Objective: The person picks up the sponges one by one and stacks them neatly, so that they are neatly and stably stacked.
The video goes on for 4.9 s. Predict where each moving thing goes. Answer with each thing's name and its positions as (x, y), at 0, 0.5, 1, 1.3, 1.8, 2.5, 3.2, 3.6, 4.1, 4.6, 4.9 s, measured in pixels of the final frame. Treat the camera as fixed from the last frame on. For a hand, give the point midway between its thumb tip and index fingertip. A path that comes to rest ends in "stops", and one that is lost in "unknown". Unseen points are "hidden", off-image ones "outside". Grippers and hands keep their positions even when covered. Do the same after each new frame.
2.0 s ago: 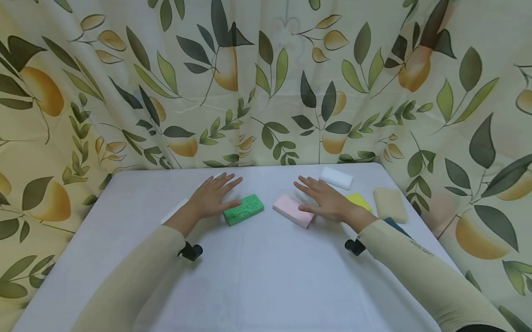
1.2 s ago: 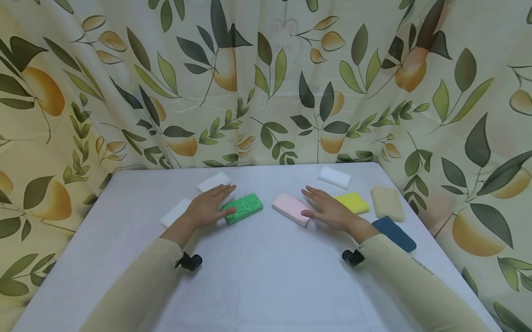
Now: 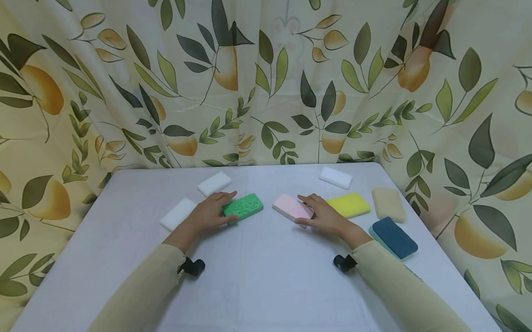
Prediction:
green patterned sponge: (243, 208) (243, 208) (243, 208) (243, 207) (243, 207) (243, 207) (243, 208) (244, 209) (247, 213) (254, 218) (258, 220)
left hand: (247, 204) (248, 206) (249, 207) (249, 207) (249, 208) (249, 208) (249, 208) (250, 210) (253, 213) (260, 217) (264, 219)

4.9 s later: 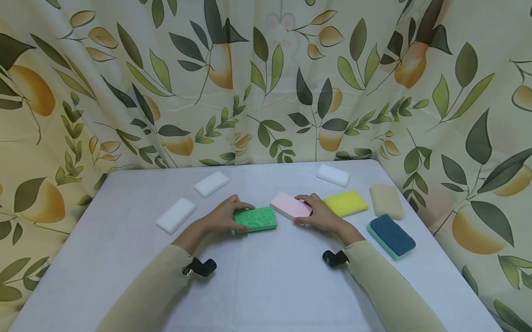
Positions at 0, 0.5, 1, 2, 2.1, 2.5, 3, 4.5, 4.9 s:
green patterned sponge: (255, 219) (262, 223) (267, 227) stops
left hand: (261, 219) (268, 222) (273, 225) (276, 227) (275, 227) (275, 226) stops

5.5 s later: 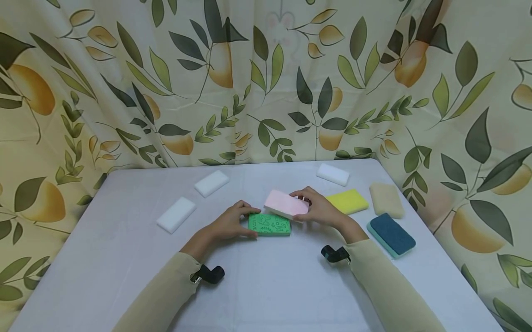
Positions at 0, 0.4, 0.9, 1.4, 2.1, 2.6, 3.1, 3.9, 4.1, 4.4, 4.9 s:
pink sponge: (286, 205) (283, 208) (280, 213) (277, 216) (272, 218) stops
right hand: (300, 207) (297, 209) (294, 212) (290, 215) (286, 218) stops

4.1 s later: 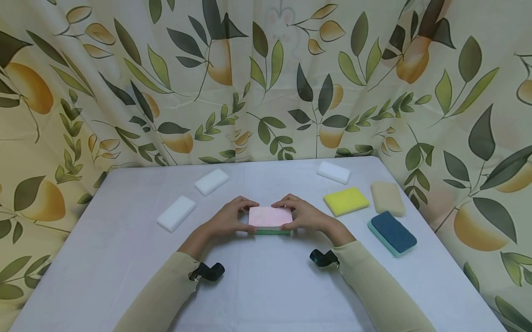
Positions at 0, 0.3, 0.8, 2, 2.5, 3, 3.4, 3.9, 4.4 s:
right hand: (285, 217) (284, 217) (285, 217) (290, 217) (298, 215) (323, 201) (347, 192) (355, 197) (357, 199)

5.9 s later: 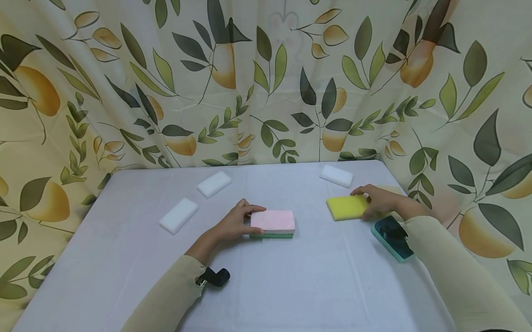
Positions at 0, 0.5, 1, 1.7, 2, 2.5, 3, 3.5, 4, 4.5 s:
yellow sponge: (349, 207) (349, 208) (348, 209) (345, 209) (344, 211) (340, 212) (334, 210) (331, 208) (324, 208) (318, 207)
right hand: (365, 206) (364, 207) (362, 208) (359, 209) (357, 210) (353, 211) (347, 208) (344, 206) (337, 207) (331, 208)

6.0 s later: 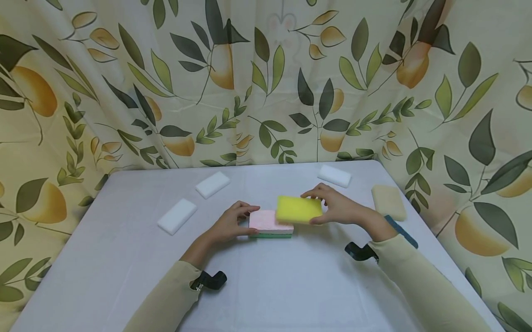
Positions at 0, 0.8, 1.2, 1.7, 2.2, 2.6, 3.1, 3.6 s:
yellow sponge: (299, 210) (289, 211) (283, 213) (278, 216) (275, 216) stops
right hand: (314, 210) (303, 212) (298, 213) (293, 215) (289, 216) stops

